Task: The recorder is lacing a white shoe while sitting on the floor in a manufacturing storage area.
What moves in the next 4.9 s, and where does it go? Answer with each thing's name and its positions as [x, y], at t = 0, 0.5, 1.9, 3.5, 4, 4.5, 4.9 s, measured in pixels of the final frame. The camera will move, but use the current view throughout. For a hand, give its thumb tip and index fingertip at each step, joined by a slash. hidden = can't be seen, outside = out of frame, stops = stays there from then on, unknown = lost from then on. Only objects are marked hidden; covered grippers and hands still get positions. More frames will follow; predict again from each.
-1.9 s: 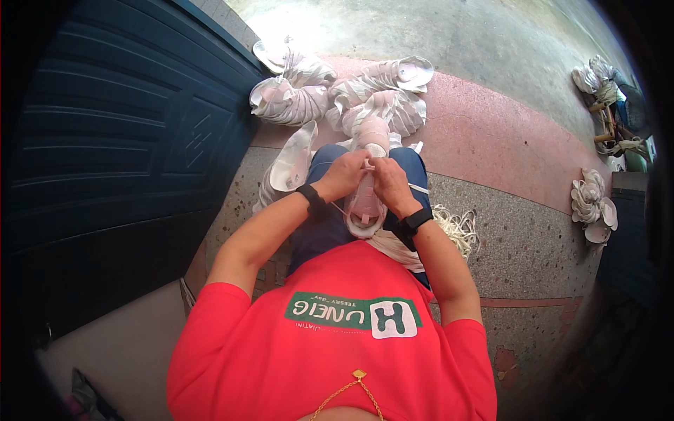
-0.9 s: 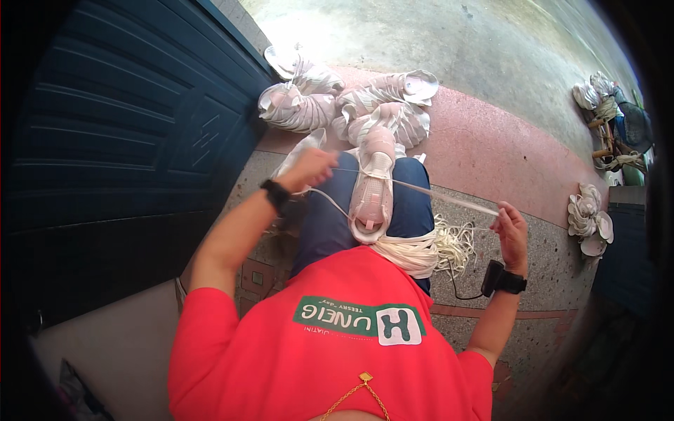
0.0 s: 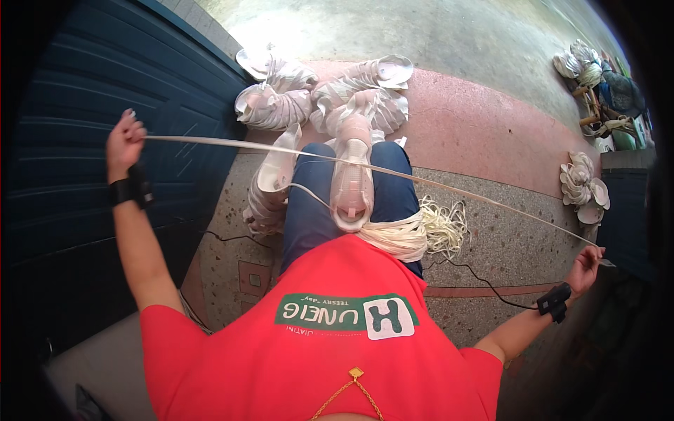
white flat shoelace: [355, 163] [350, 163] [361, 164] [373, 154] [364, 159] [355, 164] [346, 165]
left hand: [131, 114]/[133, 108] [142, 119]/[147, 112] [345, 170]/[345, 168] [370, 153]/[372, 137] [355, 150]/[362, 143] [338, 166]/[337, 165] [335, 167]/[333, 168]
right hand: [604, 257]/[606, 251] [497, 178]/[491, 177] [372, 172]/[373, 172] [368, 174]/[361, 167] unknown

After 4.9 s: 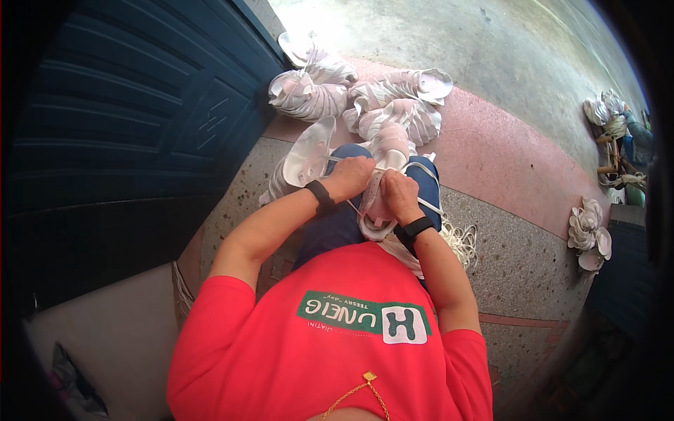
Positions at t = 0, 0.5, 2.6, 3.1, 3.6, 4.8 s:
white flat shoelace: [380, 171] [390, 178] [407, 174] [415, 176] [398, 177] [384, 174]
left hand: [369, 171]/[367, 172] [384, 194]/[387, 187] [380, 163]/[379, 164] [397, 166]/[403, 167] [261, 50]/[255, 64] [368, 181]/[366, 182]
right hand: [382, 180]/[388, 180] [397, 202]/[403, 206] unknown

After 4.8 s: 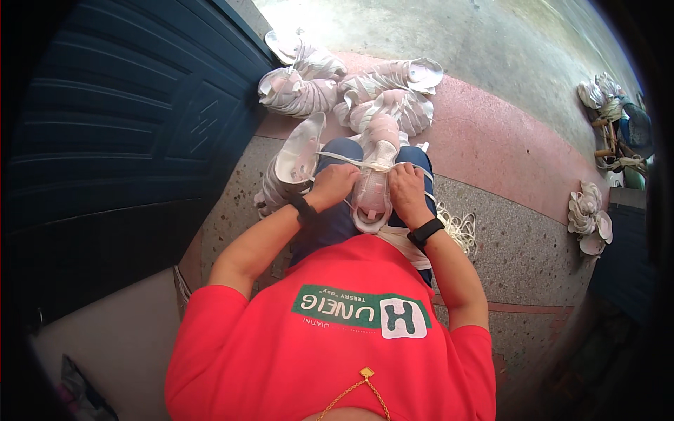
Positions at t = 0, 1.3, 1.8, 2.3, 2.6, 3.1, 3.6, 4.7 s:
white flat shoelace: [374, 166] [389, 172] [394, 157] [401, 179] [378, 169] [379, 165] [409, 186] [376, 172]
left hand: [358, 175]/[356, 176] [380, 177]/[379, 171] [390, 158]/[387, 154] [363, 168]/[368, 165] [363, 168]/[367, 166] [356, 160]/[355, 159] [406, 193]/[413, 190] [357, 174]/[356, 177]
right hand: [393, 181]/[393, 177] [394, 187]/[392, 180] [389, 183]/[387, 180] [630, 192]/[624, 199] [379, 184]/[381, 184] [384, 182]/[384, 182] unknown

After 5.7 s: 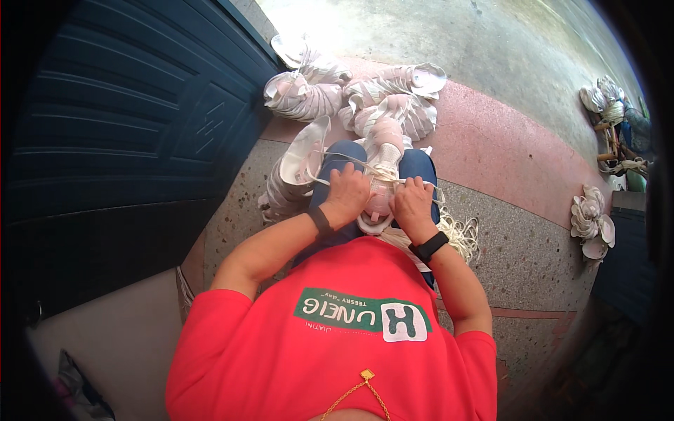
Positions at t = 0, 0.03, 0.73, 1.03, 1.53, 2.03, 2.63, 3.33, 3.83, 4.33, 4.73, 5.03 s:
left hand: [370, 190]/[362, 185] [369, 191]/[362, 187] [396, 151]/[394, 152] [380, 176]/[378, 174] [372, 192]/[371, 192] [380, 191]/[385, 180] [380, 187]/[381, 173] [374, 196]/[370, 194] [376, 204]/[372, 201] [370, 190]/[371, 186] [371, 179]/[377, 166] [369, 183]/[383, 168]
right hand: [394, 197]/[400, 195] [396, 197]/[401, 195] [395, 195]/[393, 193] [398, 189]/[395, 188] [394, 178]/[399, 177] [390, 194]/[391, 181] [387, 196]/[393, 182] [409, 182]/[407, 187] [385, 191]/[385, 192] [381, 192]/[377, 181] stops

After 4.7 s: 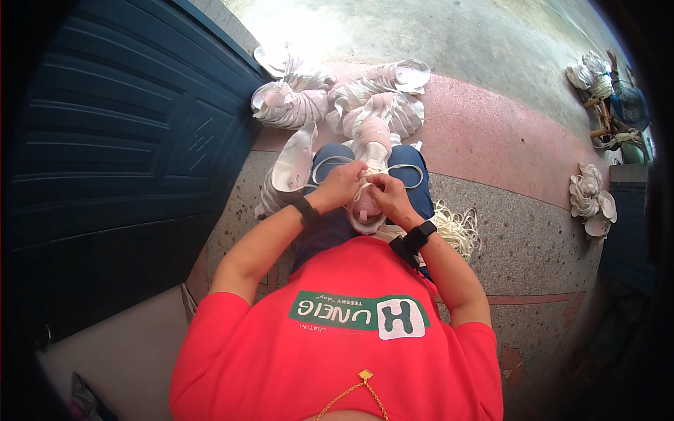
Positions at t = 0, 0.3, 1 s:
left hand: [360, 179]/[365, 165] [359, 183]/[371, 168] [324, 180]/[326, 180]
right hand: [370, 188]/[368, 181] [368, 188]/[367, 179] [394, 201]/[394, 199]

